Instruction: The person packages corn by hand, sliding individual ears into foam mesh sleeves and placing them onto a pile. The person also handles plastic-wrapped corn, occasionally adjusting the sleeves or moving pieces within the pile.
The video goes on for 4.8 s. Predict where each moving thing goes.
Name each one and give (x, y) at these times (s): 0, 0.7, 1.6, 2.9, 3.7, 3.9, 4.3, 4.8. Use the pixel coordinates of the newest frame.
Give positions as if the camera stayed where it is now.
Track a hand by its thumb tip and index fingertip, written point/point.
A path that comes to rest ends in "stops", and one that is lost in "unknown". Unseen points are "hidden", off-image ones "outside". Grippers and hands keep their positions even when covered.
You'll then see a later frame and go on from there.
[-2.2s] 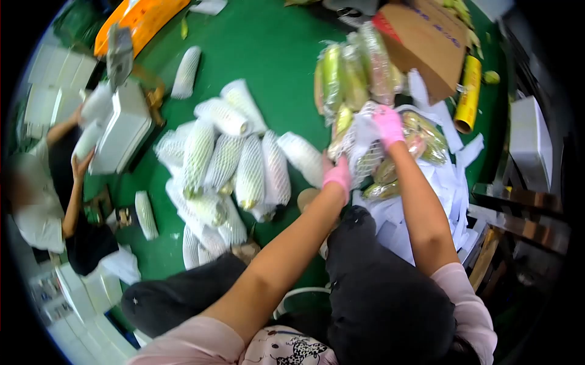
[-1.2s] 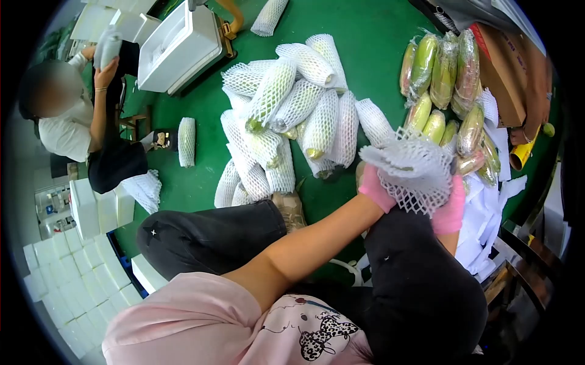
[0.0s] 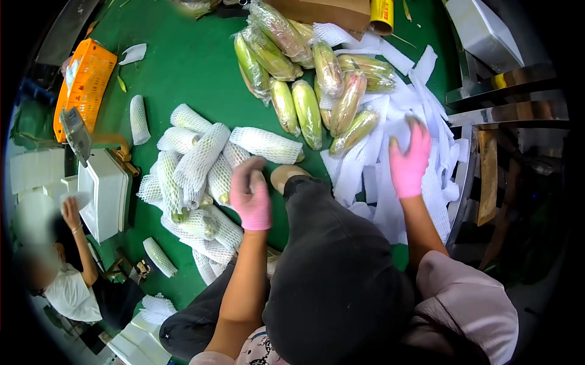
plastic-wrapped corn ear: (347, 103) (347, 103) (335, 108) (329, 150) (262, 155) (249, 162) (150, 173) (169, 170)
white foam mesh sleeve: hidden (323, 150) (345, 117) (313, 171) (260, 154) (249, 162) (150, 173) (169, 170)
left hand: (254, 175)/(249, 159) (293, 104)/(294, 93) (272, 99)/(301, 98) (303, 143)/(325, 134) (235, 145)/(227, 129) (248, 162)/(239, 145) (133, 195)/(138, 183) (246, 174)/(223, 158)
right hand: (395, 140)/(403, 126) (296, 111)/(299, 110) (321, 82)/(314, 81) (304, 148)/(300, 150) (272, 151)/(257, 156) (258, 173)/(242, 166) (335, 149)/(336, 132) (365, 143)/(368, 134)

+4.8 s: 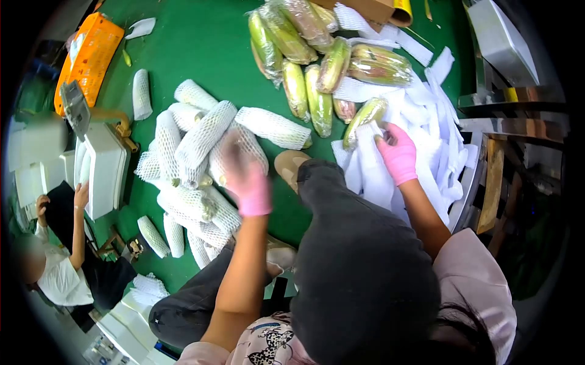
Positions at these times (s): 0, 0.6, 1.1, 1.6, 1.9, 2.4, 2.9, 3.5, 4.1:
plastic-wrapped corn ear: (365, 122) (365, 122) (365, 122) (355, 133) (353, 144) (349, 131) (344, 161) (222, 73) (247, 86)
white foam mesh sleeve: (373, 160) (360, 143) (382, 98) (365, 129) (347, 139) (346, 124) (346, 162) (222, 73) (247, 86)
white foam mesh sleeve: hidden hidden hidden hidden hidden hidden hidden (173, 81) (200, 74)
left hand: (252, 156)/(228, 137) (325, 105)/(322, 104) (355, 143)/(349, 133) (357, 138)/(348, 126) (335, 146)/(336, 140) (324, 133)/(327, 136) (328, 132)/(341, 134) (195, 64)/(190, 65) (201, 85)/(189, 80)
right hand: (378, 135)/(381, 127) (332, 102)/(335, 100) (383, 90)/(388, 90) (370, 112)/(369, 106) (369, 119)/(364, 120) (356, 140)/(359, 132) (347, 126)/(340, 127) (378, 134)/(374, 131) (292, 119)/(286, 114)

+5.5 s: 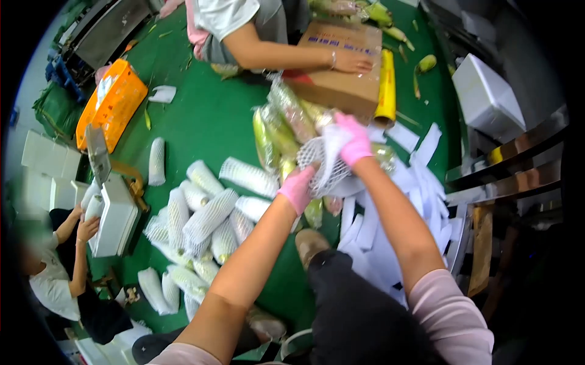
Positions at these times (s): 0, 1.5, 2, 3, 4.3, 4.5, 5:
plastic-wrapped corn ear: hidden (364, 247) (337, 240) hidden hidden hidden hidden
white foam mesh sleeve: (327, 160) (349, 254) (325, 244) hidden hidden hidden hidden
plastic-wrapped corn ear: (362, 161) (362, 161) hidden hidden (315, 176) (305, 226) (330, 247)
white foam mesh sleeve: hidden hidden hidden (319, 206) (288, 211) (292, 256) (337, 232)
left hand: (314, 169)/(317, 164) (317, 235)/(332, 236) (307, 259)/(310, 253) (251, 266)/(233, 247) (316, 207)/(311, 193) (325, 252)/(326, 227) (314, 234)/(332, 227)
right hand: (336, 132)/(339, 120) (365, 213)/(362, 202) (334, 239)/(333, 220) (334, 198)/(329, 185) (314, 202)/(316, 170) (310, 235)/(310, 211) (346, 196)/(342, 195)

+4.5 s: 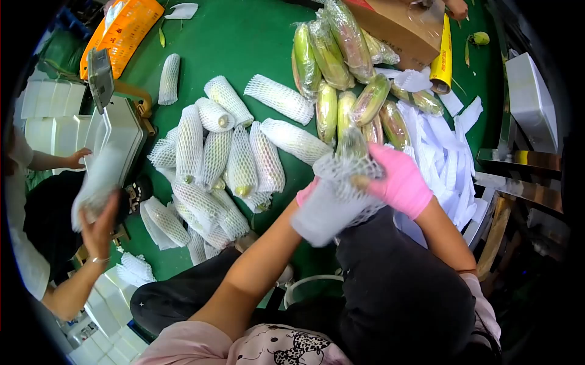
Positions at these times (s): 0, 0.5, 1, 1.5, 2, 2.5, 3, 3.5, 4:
plastic-wrapped corn ear: (353, 164) (374, 194) (382, 196) (394, 193) (371, 191) (205, 185) (188, 223) (178, 247) (178, 247)
white foam mesh sleeve: (336, 199) (397, 180) (395, 172) (403, 173) (366, 166) (185, 180) (178, 218) (175, 244) (175, 244)
white foam mesh sleeve: hidden hidden hidden hidden hidden hidden hidden (368, 157) (367, 174)
left hand: (371, 200)/(376, 170) (361, 176)/(378, 171) (359, 169)/(376, 167) (366, 199)/(367, 176) (345, 191)/(344, 186) (204, 177)/(191, 179) (183, 191)/(170, 177) (360, 99)/(354, 71) (335, 141)/(334, 132)
right hand: (360, 176)/(363, 148) (404, 140)/(397, 138) (392, 166)/(383, 154) (401, 179)/(388, 166) (387, 172)/(364, 150) (389, 197)/(384, 183) (406, 163)/(412, 144) (370, 112)/(358, 94) (343, 151)/(348, 146)

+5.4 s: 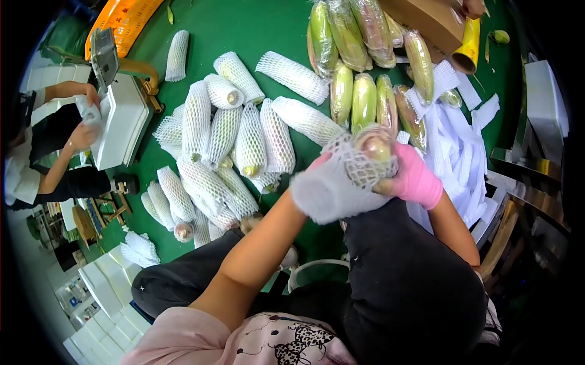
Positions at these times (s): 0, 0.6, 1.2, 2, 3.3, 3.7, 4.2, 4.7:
plastic-wrapped corn ear: (373, 155) (387, 179) (412, 172) (173, 203) stops
white foam mesh sleeve: (340, 182) (387, 169) (407, 168) (171, 201) stops
plastic-wrapped corn ear: hidden hidden hidden (421, 76) (421, 76) (402, 88) (388, 118) (383, 174)
white foam mesh sleeve: hidden hidden hidden hidden (412, 84) (405, 69) (387, 98) (387, 148)
left hand: (349, 153)/(360, 133) (375, 178)/(389, 162) (378, 197)/(380, 183) (183, 196)/(172, 207) (391, 73)/(390, 72) (381, 57)/(379, 56) (376, 88)/(379, 97) (371, 145)/(373, 155)
right hand: (379, 180)/(374, 141) (415, 124)/(408, 121) (398, 156)/(396, 144) (463, 98)/(468, 95) (432, 71)/(439, 61) (421, 72)/(412, 63) (414, 90)/(405, 88) (398, 149)/(383, 144)

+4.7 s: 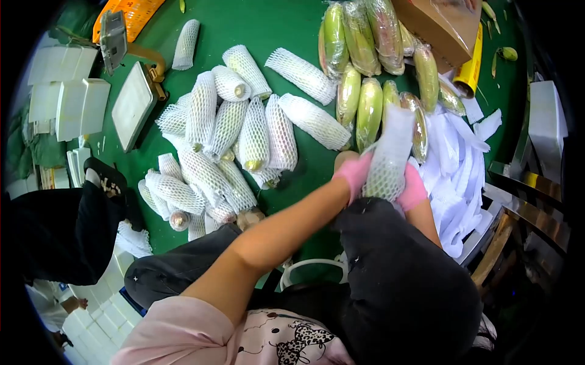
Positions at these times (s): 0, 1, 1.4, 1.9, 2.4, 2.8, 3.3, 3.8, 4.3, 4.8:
plastic-wrapped corn ear: (384, 178) (190, 163) (183, 183) stops
white foam mesh sleeve: (389, 153) (189, 149) (181, 180) stops
plastic-wrapped green corn ear: (369, 113) (369, 113) (369, 113) (369, 113) (369, 113) (369, 113) (372, 123) (393, 154) (386, 160) (389, 165)
white foam mesh sleeve: hidden hidden (331, 209) (363, 195) (406, 157) (424, 142) (365, 108) (412, 160) (398, 158) (390, 163)
left hand: (375, 149)/(375, 159) (201, 170)/(184, 180) (265, 161)/(238, 139) (357, 131)/(356, 127) (370, 136)/(360, 123) (385, 126)/(379, 129) (356, 119)/(352, 115) (388, 139)/(385, 134) (373, 145)/(372, 138) (381, 146)/(367, 139)
right hand: (400, 155)/(386, 149) (477, 177)/(486, 172) (351, 147)/(345, 133) (380, 136)/(376, 132) (376, 156)/(373, 151) (397, 147)/(392, 144) (370, 84)/(370, 83) (409, 160)/(408, 152) (403, 165)/(404, 157) (397, 163)/(391, 158)

